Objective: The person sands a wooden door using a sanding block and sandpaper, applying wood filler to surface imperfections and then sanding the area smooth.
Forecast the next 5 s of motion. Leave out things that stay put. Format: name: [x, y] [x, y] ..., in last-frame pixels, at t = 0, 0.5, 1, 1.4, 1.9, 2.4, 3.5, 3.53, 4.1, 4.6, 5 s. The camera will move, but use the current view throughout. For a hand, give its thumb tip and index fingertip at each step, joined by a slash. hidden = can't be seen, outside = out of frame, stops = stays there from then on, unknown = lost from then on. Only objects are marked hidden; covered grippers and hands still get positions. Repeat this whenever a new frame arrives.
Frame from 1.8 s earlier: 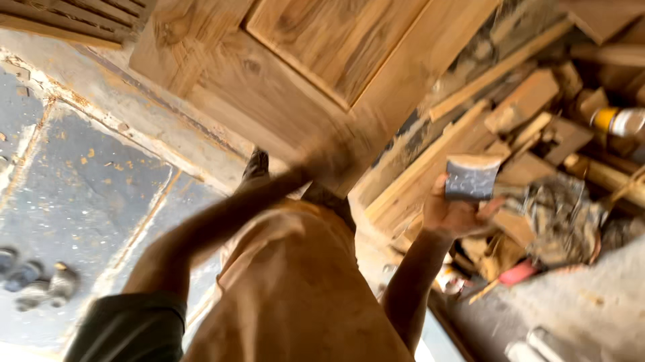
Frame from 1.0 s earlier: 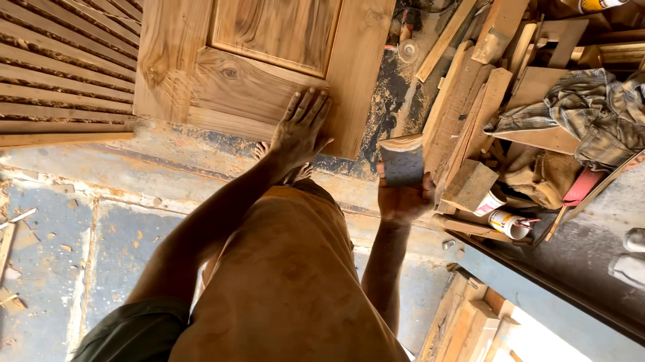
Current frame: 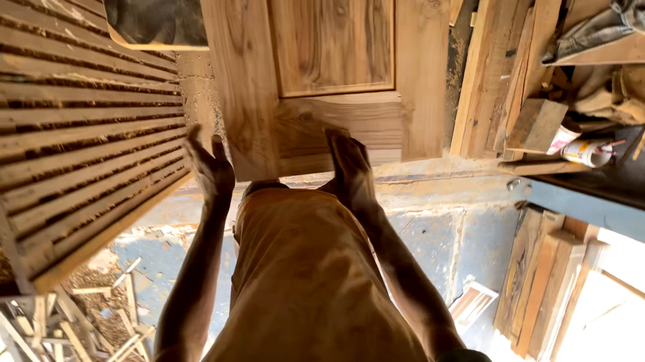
flat metal putty scraper with wood filler: [338, 143] [298, 126] [315, 113] [282, 142] [296, 104] [304, 150] [391, 136] [388, 138] [406, 108] [391, 105] [414, 118]
left hand: [221, 138]/[213, 126] [226, 136]/[239, 143] [226, 131]/[244, 132] [223, 128]/[243, 131] [223, 128]/[241, 130] [205, 111]/[203, 109] [218, 91]/[208, 101] [218, 91]/[208, 101] [216, 89]/[222, 103] [216, 90]/[218, 97] [215, 90]/[219, 93]
right hand: [331, 165]/[334, 135] [286, 153]/[286, 129] [319, 118]/[314, 100] [281, 154]/[282, 129] [301, 109]/[294, 95] [310, 158]/[308, 141] [389, 148]/[395, 131] [390, 150]/[392, 132] [397, 123]/[401, 104] [377, 119]/[395, 93] [419, 120]/[416, 117]

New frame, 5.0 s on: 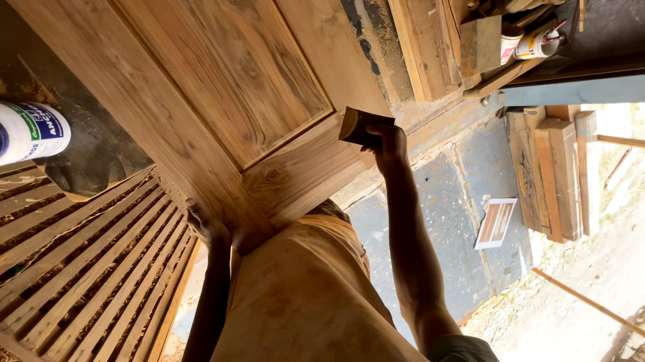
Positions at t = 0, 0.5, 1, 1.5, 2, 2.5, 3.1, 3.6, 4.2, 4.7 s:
flat metal putty scraper with wood filler: [365, 128] [360, 125] [335, 137] [339, 111] [356, 154] [381, 153] [381, 162] [364, 97] [362, 105] [384, 163]
left hand: [187, 205]/[189, 192] [186, 205]/[197, 197] [186, 203]/[187, 198] [184, 204]/[203, 207] [180, 206]/[203, 200] [182, 206]/[206, 205] [180, 211]/[203, 222] [183, 210]/[202, 216] [183, 211]/[206, 220] [181, 211]/[204, 222]
right hand: [370, 128]/[366, 126] [364, 132]/[358, 115] [333, 149]/[331, 126] [342, 108]/[330, 114] [367, 152]/[352, 159] [387, 156]/[375, 152] [391, 171]/[373, 157] [374, 95]/[354, 96] [362, 102]/[356, 106] [384, 163]/[376, 165]

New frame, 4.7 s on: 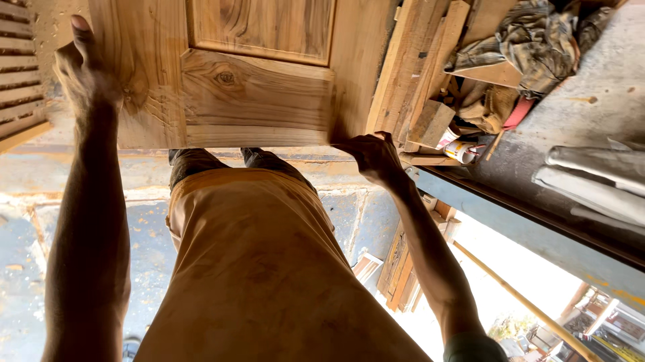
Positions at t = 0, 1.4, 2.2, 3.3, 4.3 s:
flat metal putty scraper with wood filler: [346, 146] [356, 117] [378, 105] [361, 110] [403, 171]
left hand: [69, 31]/[92, 77] [68, 33]/[88, 74] [75, 27]/[95, 74] [69, 24]/[87, 70] outside
right hand: [346, 145]/[337, 143] [371, 125]/[352, 109] [383, 107]/[365, 103] [368, 112]/[352, 107] [425, 182]/[412, 163]

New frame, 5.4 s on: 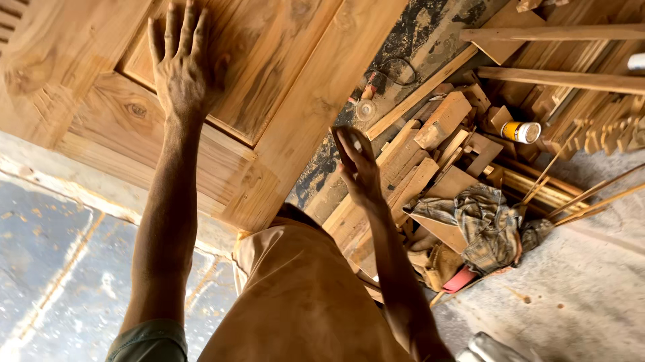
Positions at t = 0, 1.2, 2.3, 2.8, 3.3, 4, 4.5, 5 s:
flat metal putty scraper with wood filler: [343, 144] [344, 98] [322, 101] [320, 139] [360, 21] [363, 23] [338, 61] [349, 17]
left hand: [226, 51]/[198, 8] [221, 50]/[191, 11] [221, 48]/[194, 1] [222, 46]/outside [228, 39]/outside stops
right hand: [341, 162]/[343, 133] [348, 108]/[345, 94] [328, 108]/[321, 91] [332, 136]/[323, 129] [364, 32]/[361, 15] [369, 35]/[365, 20] [342, 66]/[335, 52] [353, 23]/[348, 12]

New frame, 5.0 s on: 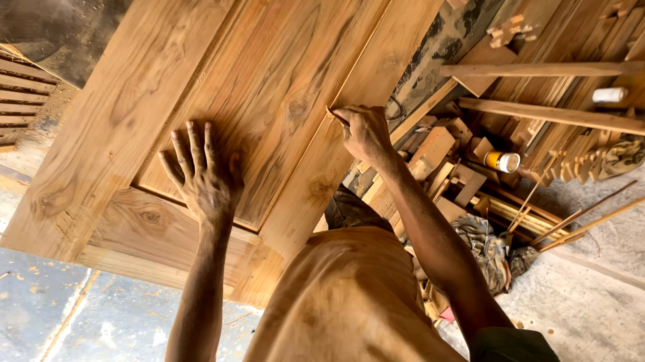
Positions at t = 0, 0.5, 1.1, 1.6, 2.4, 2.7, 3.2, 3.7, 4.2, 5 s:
flat metal putty scraper with wood filler: [340, 117] [358, 132] [344, 112] [364, 139] [370, 137] [365, 129] [366, 103] [336, 131] [347, 125] [358, 139]
left hand: [236, 154]/[205, 124] [237, 156]/[207, 128] [235, 153]/[213, 127] [240, 156]/[219, 134] [289, 149]/[279, 129] [288, 148]/[278, 129] [284, 146]/[274, 127] [281, 143]/[271, 124] [283, 146]/[274, 129] [284, 147]/[275, 128]
right hand: [344, 122]/[338, 112] [361, 147]/[355, 127] [357, 126]/[341, 121] [376, 134]/[358, 135] [371, 136]/[362, 130] [367, 124]/[359, 127] [369, 109]/[363, 96] [341, 138]/[335, 127] [358, 134]/[343, 120] [369, 133]/[352, 133]

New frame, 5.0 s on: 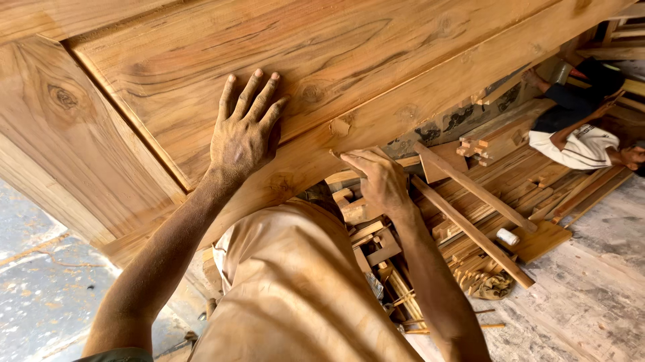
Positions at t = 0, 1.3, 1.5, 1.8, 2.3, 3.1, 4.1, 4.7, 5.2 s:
flat metal putty scraper with wood filler: [348, 161] [348, 134] [351, 136] [354, 155] [386, 159] [396, 192] [467, 157] [417, 133] [439, 115]
left hand: [280, 121]/[283, 97] [282, 121]/[284, 95] [286, 120]/[291, 104] [326, 134]/[336, 118] [332, 136]/[336, 128] [362, 175]/[401, 182] [413, 174]/[424, 166] [356, 174]/[344, 173] [363, 188]/[357, 183]
right hand: [361, 161]/[347, 152] [357, 148]/[344, 133] [360, 146]/[349, 135] [345, 175]/[353, 149] [391, 166]/[386, 151] [410, 195]/[401, 183] [489, 166]/[467, 148] [402, 154]/[413, 133] [441, 121]/[442, 112]

